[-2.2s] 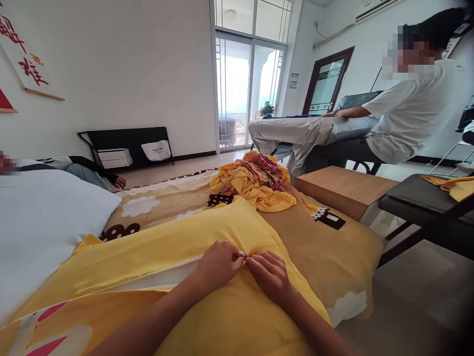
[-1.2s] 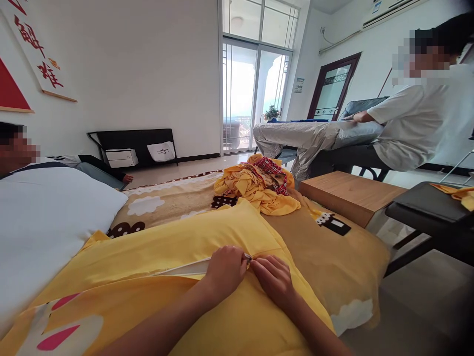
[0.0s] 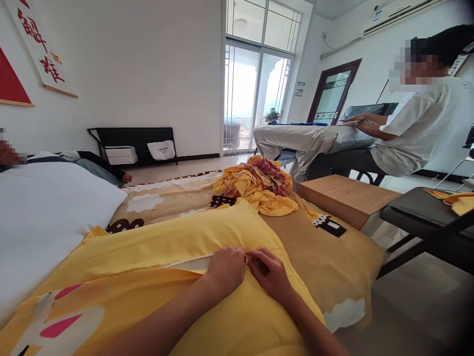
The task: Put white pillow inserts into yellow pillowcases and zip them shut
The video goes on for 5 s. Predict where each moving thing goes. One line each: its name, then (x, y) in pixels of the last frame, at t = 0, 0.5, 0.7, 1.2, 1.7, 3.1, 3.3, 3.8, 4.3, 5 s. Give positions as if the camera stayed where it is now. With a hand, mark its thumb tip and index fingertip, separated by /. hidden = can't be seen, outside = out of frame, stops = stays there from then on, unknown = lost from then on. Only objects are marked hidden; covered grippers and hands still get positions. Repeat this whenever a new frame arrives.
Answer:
yellow pillow with rabbit and carrot print: (181, 279) (180, 280) (179, 281) (174, 278) (182, 283) (173, 302) (171, 302) (176, 302) (189, 291) (184, 295)
left hand: (241, 261)/(240, 262) (241, 257)/(239, 261) (240, 253)/(238, 260) (229, 254)/(228, 260) (204, 255)/(204, 263) (165, 258)/(160, 268) (161, 260)/(160, 270) (144, 264)/(145, 275) (108, 277)/(105, 291) (75, 286)/(78, 298)
right hand: (251, 261)/(245, 255) (250, 257)/(246, 258) (249, 256)/(246, 256) (249, 252)/(246, 245) (237, 257)/(229, 253) (179, 274)/(172, 283) (172, 278)/(163, 280) (168, 287)/(163, 290) (152, 299)/(130, 293) (76, 333)/(81, 303)

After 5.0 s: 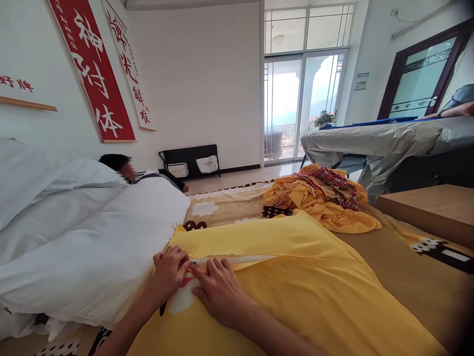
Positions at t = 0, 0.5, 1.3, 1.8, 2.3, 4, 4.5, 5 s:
yellow pillow with rabbit and carrot print: (263, 287) (262, 283) (255, 284) (256, 282) (255, 283) (256, 264) (258, 286) (259, 227)
left hand: (187, 259)/(188, 268) (178, 263)/(177, 273) (169, 262)/(164, 268) (153, 265)/(150, 272) (154, 269)/(152, 277) (143, 248)/(141, 257) unknown
right hand: (194, 290)/(192, 271) (185, 293)/(185, 281) (169, 295)/(172, 274) (171, 295)/(172, 278) (148, 315)/(158, 280) unknown

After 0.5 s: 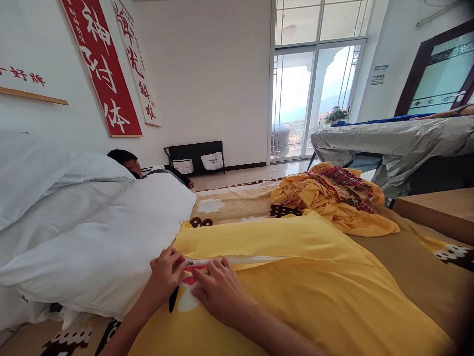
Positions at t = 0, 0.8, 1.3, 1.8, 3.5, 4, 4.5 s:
yellow pillow with rabbit and carrot print: (274, 285) (266, 285) (267, 284) (266, 284) (267, 265) (267, 287) (272, 227)
left hand: (186, 260)/(185, 270) (178, 258)/(172, 265) (162, 261)/(159, 268) (163, 265)/(160, 273) (152, 244)/(151, 253) unknown
right hand: (194, 290)/(194, 278) (178, 292)/(181, 271) (181, 292)/(181, 275) (158, 311)/(167, 276) unknown

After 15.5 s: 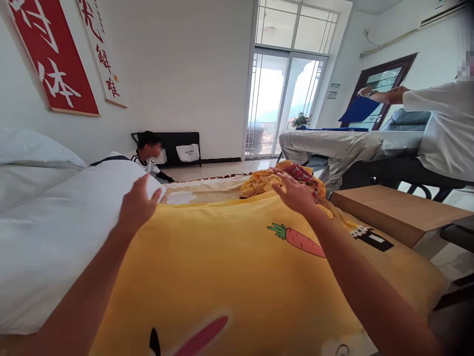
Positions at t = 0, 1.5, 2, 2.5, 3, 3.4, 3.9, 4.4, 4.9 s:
yellow pillow with rabbit and carrot print: (226, 277) (228, 272) (228, 272) (232, 271) (230, 270) (235, 270) (235, 271) (236, 270) (236, 261)
left hand: (162, 194)/(150, 180) (111, 303)/(114, 302) (125, 292)/(126, 283) (115, 318)/(115, 307) (106, 313)/(116, 310) (119, 310)/(121, 300) (106, 327)/(109, 313) outside/(130, 337) (131, 293)/(147, 280)

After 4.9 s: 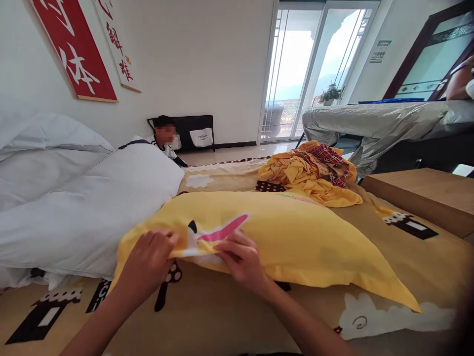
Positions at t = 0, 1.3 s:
yellow pillow with rabbit and carrot print: (259, 237) (244, 259)
left hand: (167, 255)/(179, 247) (152, 243)/(153, 249)
right hand: (215, 258)/(211, 261) (343, 232)/(330, 250)

